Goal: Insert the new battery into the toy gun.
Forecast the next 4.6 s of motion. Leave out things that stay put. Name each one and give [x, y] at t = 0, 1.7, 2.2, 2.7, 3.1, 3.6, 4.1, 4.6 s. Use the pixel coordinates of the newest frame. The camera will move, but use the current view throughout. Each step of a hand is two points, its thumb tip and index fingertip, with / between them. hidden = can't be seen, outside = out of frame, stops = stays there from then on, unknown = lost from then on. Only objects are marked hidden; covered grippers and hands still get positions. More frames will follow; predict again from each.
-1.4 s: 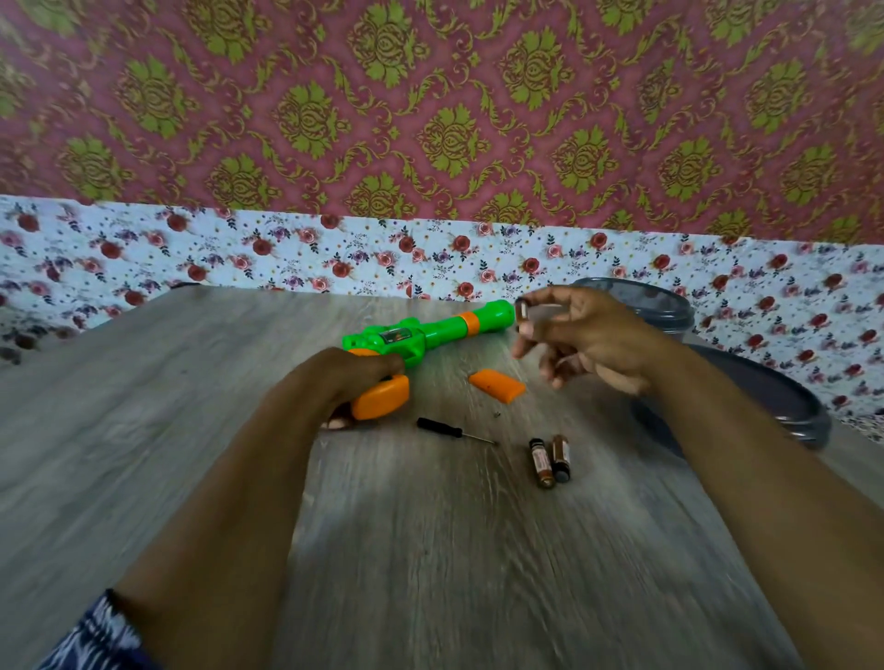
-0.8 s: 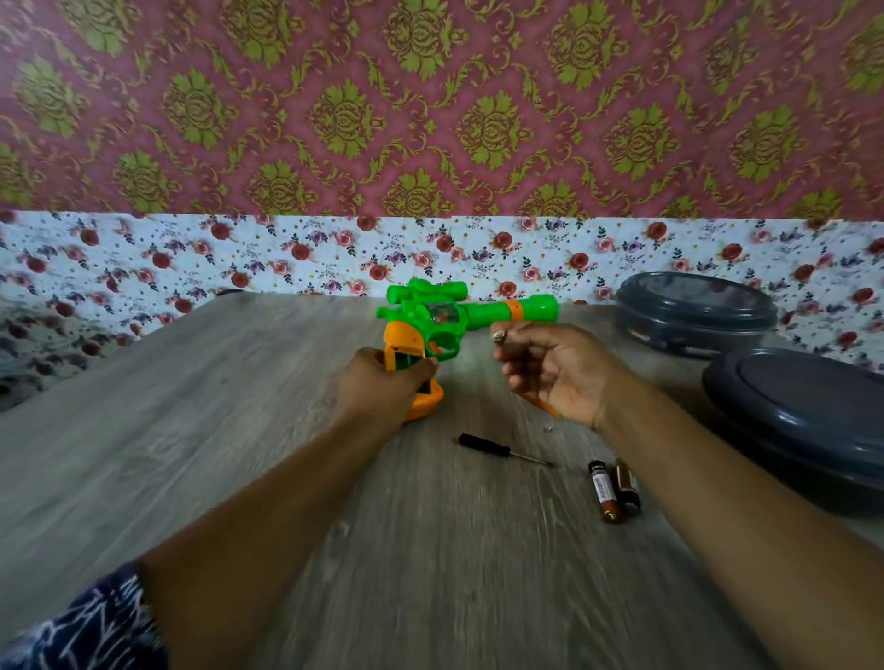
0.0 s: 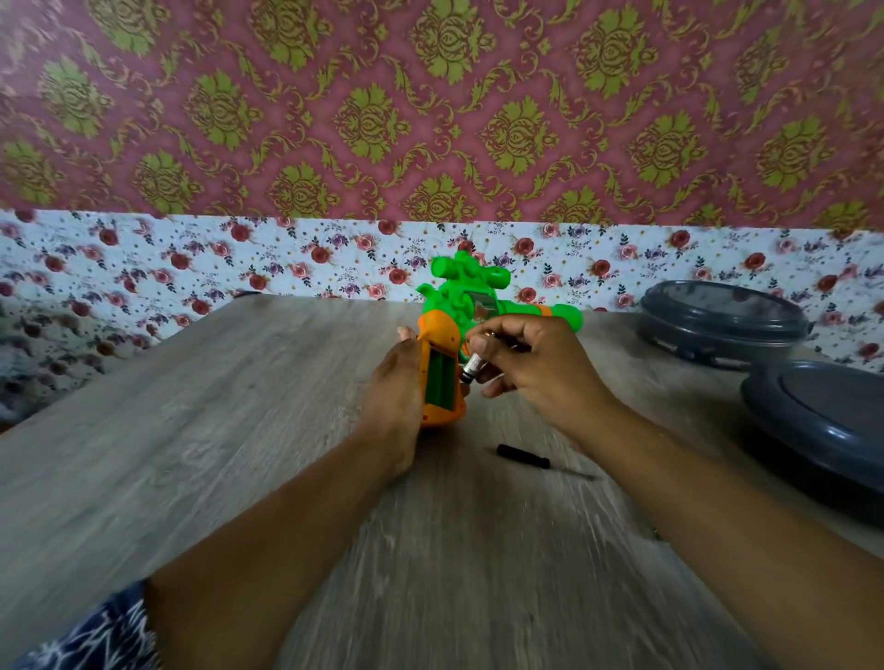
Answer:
green and orange toy gun: [463, 309] [477, 313] [481, 318] [477, 317] [486, 316] [485, 317] [484, 316] [503, 320]
AA battery: [474, 365] [451, 385] [453, 390] [448, 389] [454, 389] hidden hidden hidden
AA battery: hidden hidden hidden [634, 492] [477, 444] [453, 409] [471, 399] hidden
left hand: [405, 323]/[441, 343] [431, 329]/[457, 336] [434, 331]/[459, 346] [428, 332]/[450, 341] [439, 329]/[465, 342] [436, 333]/[460, 335] [439, 330]/[464, 343] [458, 336]/[476, 334]
right hand: [471, 338]/[465, 337] [481, 388]/[461, 383] unknown

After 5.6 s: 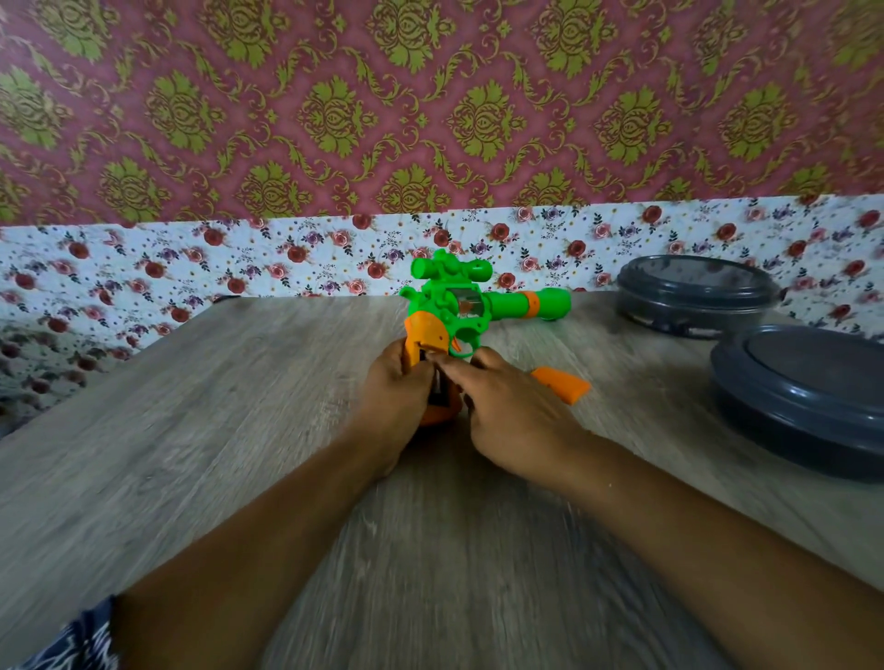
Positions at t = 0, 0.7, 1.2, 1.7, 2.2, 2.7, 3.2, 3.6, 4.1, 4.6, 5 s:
AA battery: [621, 465] [562, 436] [519, 416] [438, 397] [436, 390] [433, 384] [431, 377] [424, 373] [423, 383] [424, 382] [431, 382]
orange battery cover: [559, 384] [559, 384] [559, 384] [559, 384] [559, 384] [559, 384] [559, 384] [559, 384] [559, 384] [554, 387] [505, 337]
left hand: [430, 359]/[444, 353] [425, 355]/[433, 348] [419, 362]/[432, 358] [426, 357]/[434, 366] [430, 365]/[430, 367] [429, 363]/[427, 370] [423, 344]/[452, 368] [419, 342]/[445, 361] [404, 351]/[424, 358] [403, 344]/[432, 350] [414, 346]/[442, 344]
right hand: [471, 402]/[425, 343] [548, 482]/[546, 413] [516, 456]/[506, 403] [433, 421]/[420, 358] [441, 403]/[420, 391] [445, 395]/[422, 386] [444, 392]/[425, 385] [455, 389]/[428, 382] [544, 367]/[508, 326] [570, 396]/[541, 362] [501, 355]/[494, 307]

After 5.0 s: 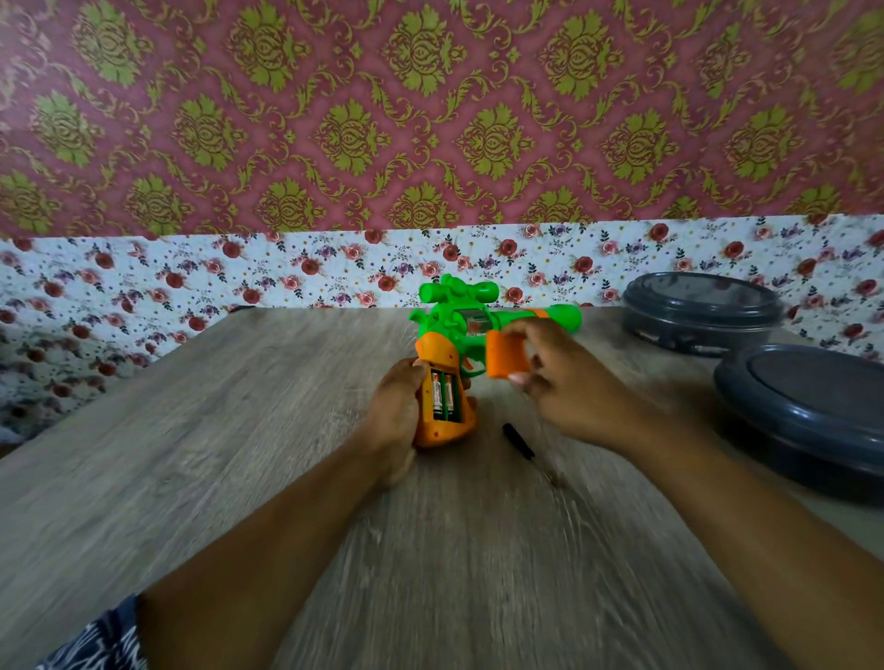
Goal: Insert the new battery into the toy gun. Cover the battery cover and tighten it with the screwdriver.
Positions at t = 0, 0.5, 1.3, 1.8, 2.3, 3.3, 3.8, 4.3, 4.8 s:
green and orange toy gun: [460, 327] [463, 324] [486, 315] [478, 319] [469, 327] [482, 324] stops
orange battery cover: [507, 354] [435, 395] [447, 396] [449, 389] [451, 393] [453, 406] [453, 409] [445, 413] hidden
left hand: [421, 359]/[448, 357] [427, 355]/[457, 368] [438, 365]/[471, 354] [436, 356]/[457, 346] [434, 356]/[450, 353] [450, 365]/[479, 356] [450, 364]/[479, 356] [447, 367]/[474, 362] [449, 360]/[476, 371]
right hand: [505, 370]/[499, 323] [451, 414]/[433, 363] [458, 402]/[437, 360] [531, 330]/[519, 323] [563, 432]/[573, 418] [457, 379]/[461, 382] [457, 386]/[446, 389] [454, 401]/[442, 403] [449, 383]/[443, 378]

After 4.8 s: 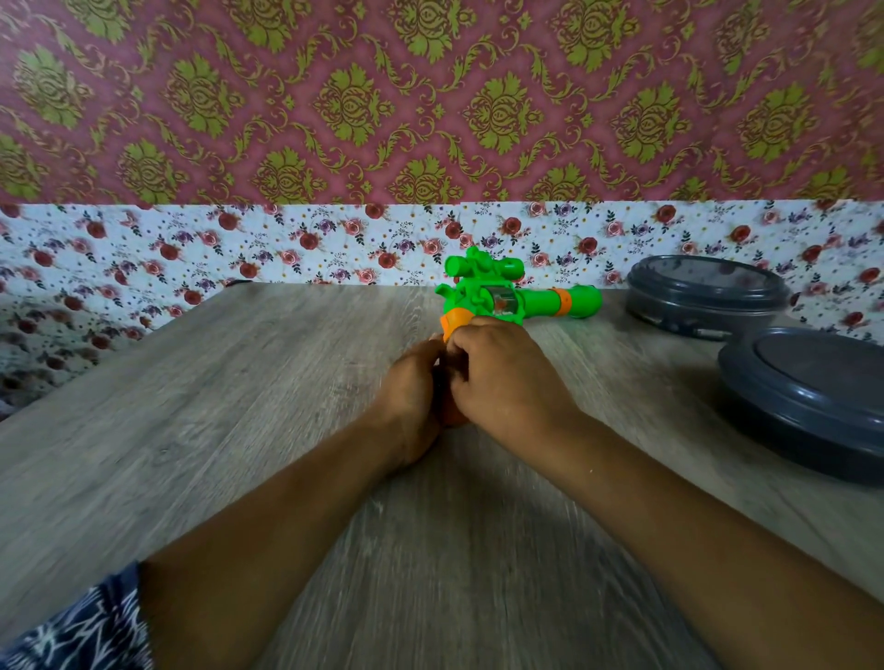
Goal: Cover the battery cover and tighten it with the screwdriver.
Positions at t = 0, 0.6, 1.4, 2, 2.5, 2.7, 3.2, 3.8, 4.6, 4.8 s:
green and orange toy gun: [485, 304] [468, 312] [458, 325] [484, 300] [489, 300] [487, 300] [486, 299] [482, 300] stops
orange battery cover: hidden hidden [455, 364] [468, 376] [469, 380] [467, 380] [467, 379] [465, 378] [457, 360] [456, 361]
small black screwdriver: [530, 430] [530, 430] [530, 430] [530, 430] hidden hidden hidden hidden [538, 418] [544, 419]
tiny metal screw: hidden hidden hidden [468, 356] hidden hidden hidden hidden [446, 349] [446, 350]
left hand: [453, 336]/[481, 347] [404, 315]/[475, 342] [438, 342]/[448, 346] [462, 341]/[483, 329] [466, 337]/[486, 326] [453, 332]/[479, 328] [456, 338]/[481, 322] [453, 339]/[476, 323] [440, 328]/[461, 334] [441, 329]/[458, 329]
right hand: [453, 358]/[447, 353] [454, 373]/[437, 344] [514, 347]/[501, 344] [470, 351]/[468, 350] [474, 356]/[461, 355] [475, 359]/[458, 351] [481, 359]/[457, 354] [478, 361]/[448, 350] [544, 422]/[556, 425] [552, 425]/[555, 419]

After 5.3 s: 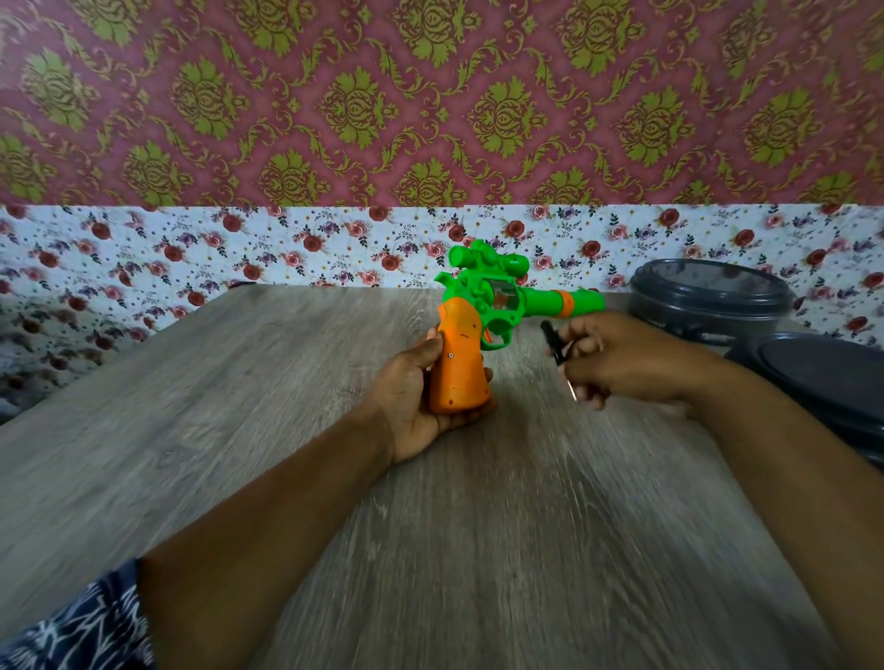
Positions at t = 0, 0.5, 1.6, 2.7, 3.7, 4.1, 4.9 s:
small black screwdriver: [559, 356] [496, 334] [490, 342] [487, 344] [493, 341] [487, 342] [484, 342]
right hand: [561, 370]/[546, 357] [478, 341]/[480, 336] [477, 339]/[474, 344] [468, 327]/[497, 324] [463, 336]/[480, 329] [468, 341]/[476, 334] [478, 319]/[509, 333]

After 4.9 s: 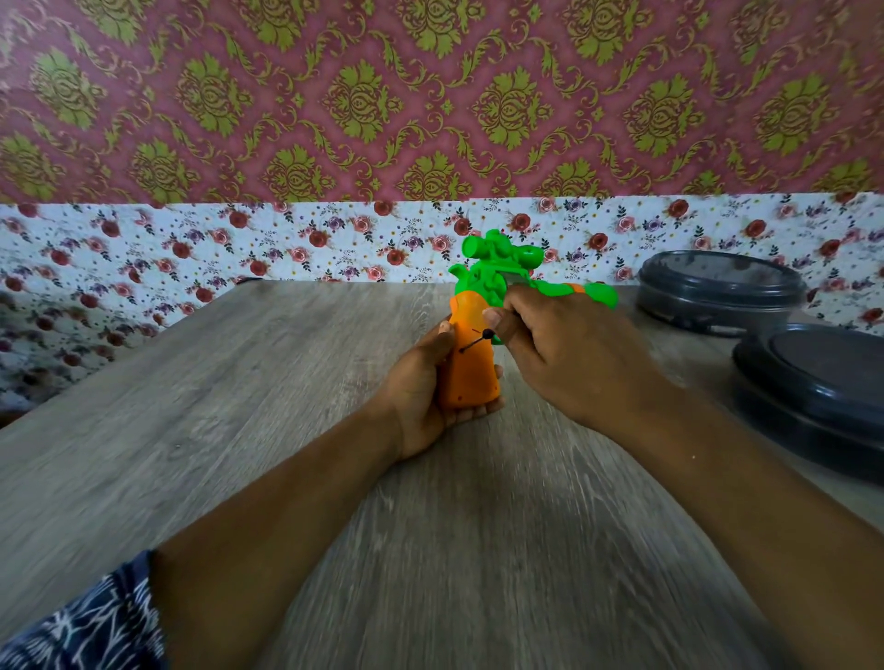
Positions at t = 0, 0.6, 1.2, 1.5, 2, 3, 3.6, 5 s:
right hand: [483, 311]/[514, 326] [491, 302]/[509, 316] [478, 305]/[508, 315] [477, 311]/[477, 306] [483, 334]/[476, 326] [465, 326]/[487, 315] [477, 322]/[485, 307] [477, 335]/[494, 335]

